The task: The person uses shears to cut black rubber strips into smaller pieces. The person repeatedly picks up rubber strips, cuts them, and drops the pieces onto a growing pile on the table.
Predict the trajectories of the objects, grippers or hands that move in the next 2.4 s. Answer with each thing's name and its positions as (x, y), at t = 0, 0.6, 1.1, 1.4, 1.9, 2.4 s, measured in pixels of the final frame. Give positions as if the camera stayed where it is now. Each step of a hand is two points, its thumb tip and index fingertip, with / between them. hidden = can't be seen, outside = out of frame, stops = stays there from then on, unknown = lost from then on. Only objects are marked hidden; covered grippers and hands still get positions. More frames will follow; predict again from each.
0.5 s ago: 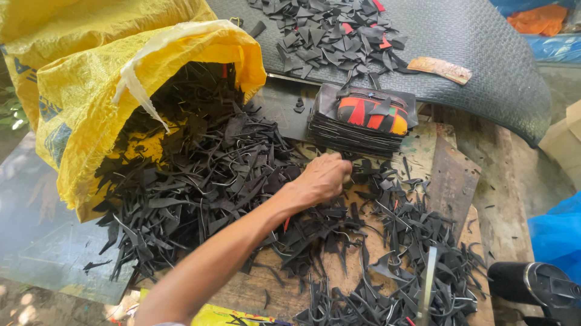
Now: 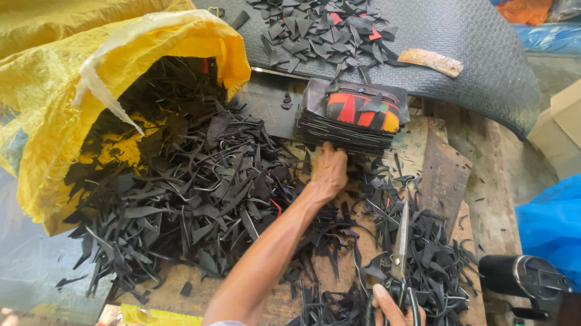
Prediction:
large black-handled shears: (399, 270) (417, 281) (408, 279) (399, 273) (395, 265) (407, 281)
bunch of black rubber strips: (313, 231) (313, 231) (292, 248) (267, 245) (205, 263) (235, 268)
left hand: (336, 166)/(338, 159) (399, 234)/(405, 199) (319, 255)/(326, 228) (269, 253)/(286, 210) (203, 243)/(201, 211) (224, 288)/(227, 272)
right hand: (379, 291)/(381, 295) (393, 292)/(390, 304) (388, 289)/(384, 300) (380, 283)/(377, 295) (376, 274)/(374, 286) (384, 287)/(381, 298)

